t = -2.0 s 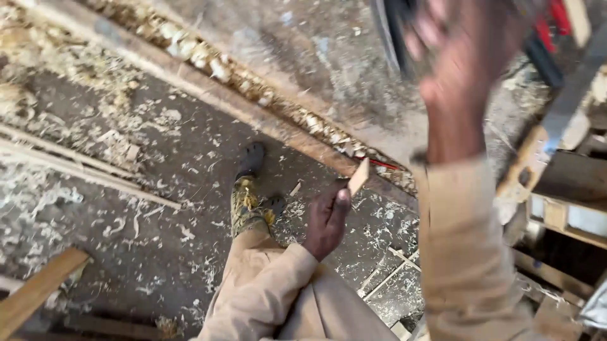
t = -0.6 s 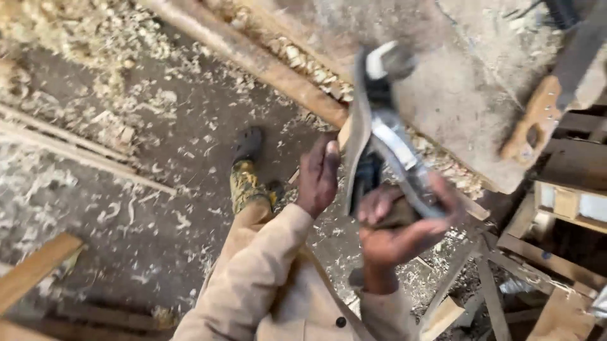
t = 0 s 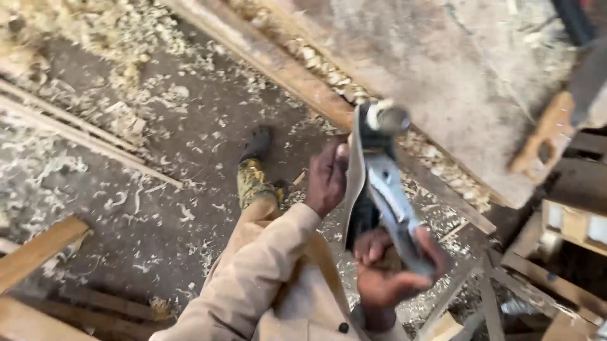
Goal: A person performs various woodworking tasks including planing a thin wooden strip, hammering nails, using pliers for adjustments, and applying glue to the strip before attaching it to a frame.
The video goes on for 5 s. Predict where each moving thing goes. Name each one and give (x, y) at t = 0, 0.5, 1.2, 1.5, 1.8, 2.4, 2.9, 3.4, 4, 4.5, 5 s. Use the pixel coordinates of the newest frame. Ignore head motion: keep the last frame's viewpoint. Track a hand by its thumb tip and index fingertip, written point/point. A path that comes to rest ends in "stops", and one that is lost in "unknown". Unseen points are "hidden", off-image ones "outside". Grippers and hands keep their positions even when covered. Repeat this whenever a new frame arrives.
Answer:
thin wooden strip with mitred end: (349, 142) (356, 133) (355, 130) (355, 128) (356, 124) (359, 114) (362, 104) outside outside outside outside
metal hand plane: (381, 185) (389, 166) (382, 142) (416, 140) (375, 183) (392, 106) (449, 2) outside outside outside outside
left hand: (335, 149)/(345, 143) (341, 149)/(354, 143) (339, 158)/(344, 142) (341, 158)/(351, 149) (332, 151)/(343, 151) (343, 152)/(345, 162) (348, 113)/(355, 130) unknown
right hand: (423, 272)/(419, 232) (446, 252)/(436, 207) (436, 249)/(439, 196) (467, 235)/(459, 189) (420, 267)/(414, 226) (450, 196)/(451, 151) (575, 60)/(542, 11) (498, 49)/(554, 6) outside outside outside

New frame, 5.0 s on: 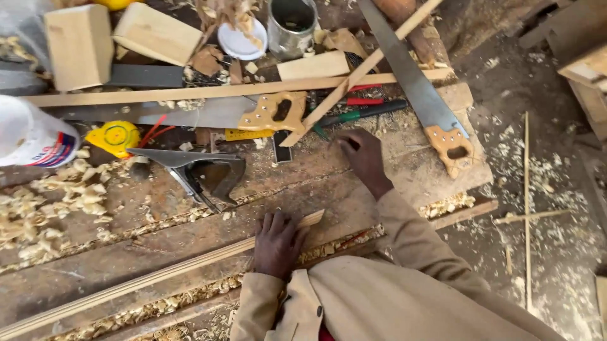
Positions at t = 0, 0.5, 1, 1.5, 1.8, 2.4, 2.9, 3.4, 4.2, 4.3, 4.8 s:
thin wooden strip with mitred end: (161, 276) (197, 261) (210, 259) stops
left hand: (309, 228)/(301, 221) (302, 232)/(290, 230) (51, 215)/(56, 206) outside outside outside outside (147, 85)/(139, 79) (303, 153)/(305, 152) (309, 145)/(313, 147) (316, 150)/(318, 148)
right hand: (341, 140)/(340, 135) (325, 152)/(330, 140) (331, 152)/(330, 149) (330, 143)/(331, 142) (331, 145)/(333, 145) (330, 143)/(333, 144) (328, 140)/(331, 141) (331, 139)/(335, 136) (339, 145)/(339, 145) stops

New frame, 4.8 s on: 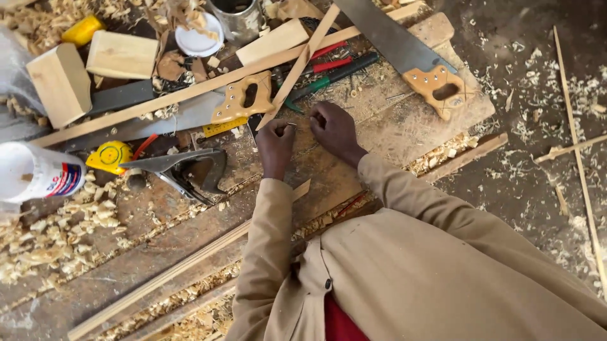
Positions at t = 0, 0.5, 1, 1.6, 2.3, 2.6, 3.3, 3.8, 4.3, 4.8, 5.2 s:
thin wooden strip with mitred end: (190, 262) (190, 262) (180, 271) (194, 276) (210, 265) (213, 262) (218, 260) (213, 261) (214, 254) (209, 254) (224, 235)
green claw hammer: (325, 82) (325, 83) (333, 85) (331, 149) (334, 196) (332, 199) (328, 199) (322, 199) (325, 197) (344, 188) (378, 184)
left hand: (287, 130)/(290, 127) (280, 147)/(282, 149) (273, 192)/(276, 199) (282, 191)/(286, 191) (284, 192)/(288, 194) (283, 193)/(287, 196) (285, 193)/(287, 197) (283, 193)/(285, 197) (287, 191)/(290, 196) (292, 201)/(294, 191) (320, 173)/(324, 169)
right hand: (310, 121)/(311, 118) (310, 96)/(310, 92) (318, 93)/(298, 83) (312, 169)/(308, 147) (324, 215)/(313, 191) (323, 217)/(311, 193) (322, 215)/(309, 195) (320, 213)/(307, 193) (326, 209)/(312, 189) (337, 209)/(328, 184) (370, 202)/(367, 175)

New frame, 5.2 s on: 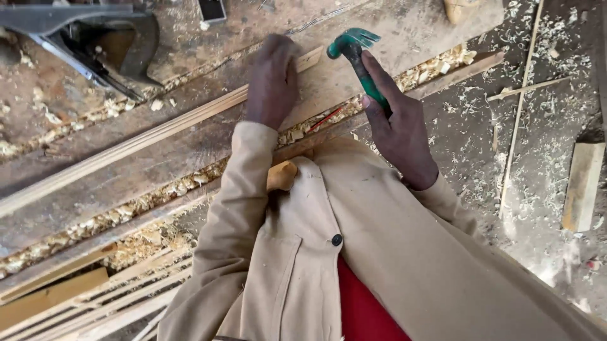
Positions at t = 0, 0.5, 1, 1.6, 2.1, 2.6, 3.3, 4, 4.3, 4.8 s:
thin wooden strip with mitred end: (156, 134) (158, 135) (147, 136) (151, 131) (146, 136) (153, 134) (149, 135) (191, 109) stops
green claw hammer: (368, 81) (390, 94) (334, 91) (275, 112) (251, 116) (246, 114) (252, 105) (347, 77) (361, 77) (329, 84)
left hand: (296, 58)/(301, 52) (258, 10)/(263, 16) (200, 68)/(203, 71) (204, 91)/(217, 96) (204, 104)/(212, 101) (201, 96)/(211, 106) (198, 99)/(209, 103) (260, 31)/(264, 27) (246, 10)/(258, 10) (250, 31)/(257, 36)
right hand: (366, 96)/(367, 57) (389, 107)/(392, 72) (339, 110)/(336, 70) (285, 130)/(271, 94) (264, 132)/(244, 102) (258, 129)/(239, 100) (262, 120)/(243, 92) (347, 93)/(350, 54) (361, 94)/(367, 55) (331, 99)/(329, 61)

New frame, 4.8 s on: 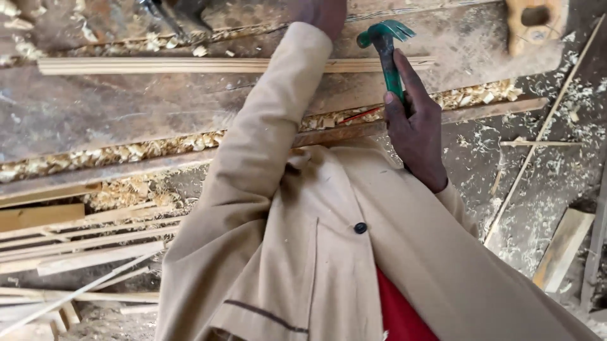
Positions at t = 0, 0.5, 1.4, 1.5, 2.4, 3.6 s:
thin wooden strip with mitred end: (237, 65) (237, 65) (221, 77) (224, 75) (215, 77) (278, 63)
green claw hammer: (392, 76) (386, 73) (226, 104) (222, 104) (208, 96) (374, 71)
left hand: (313, 3)/(319, 10) (215, 44)/(221, 41) (177, 74)/(185, 76) (182, 69)/(184, 68) (181, 75)/(185, 76) (207, 65)/(219, 47)
right hand: (390, 92)/(399, 53) (382, 92)/(395, 42) (235, 123)/(215, 80) (231, 123)/(209, 79) (220, 114)/(195, 76) (368, 81)/(383, 38)

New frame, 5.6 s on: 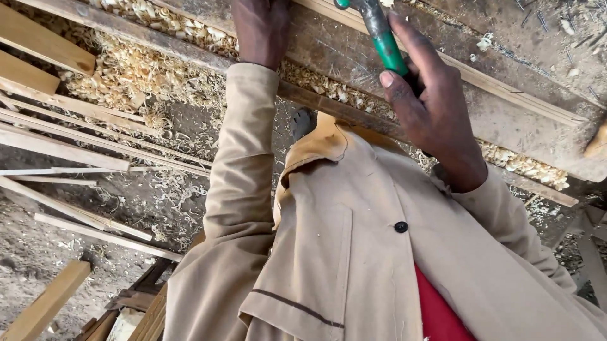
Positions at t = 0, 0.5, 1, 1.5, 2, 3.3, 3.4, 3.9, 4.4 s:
thin wooden strip with mitred end: hidden (421, 51) (412, 45) (417, 51) (408, 40) (476, 63) (471, 63) (472, 67) (459, 69)
green claw hammer: (387, 49) (350, 28) (337, 15) (358, 19) (450, 2) outside stops
red-handled cutting pliers: hidden hidden hidden hidden hidden outside outside (376, 84) (355, 80)
right hand: (386, 76)/(392, 19) (349, 48)/outside (345, 36)/outside (357, 43)/outside (434, 7)/(428, 4) outside outside (385, 107)/(380, 128) (360, 101)/(355, 122)

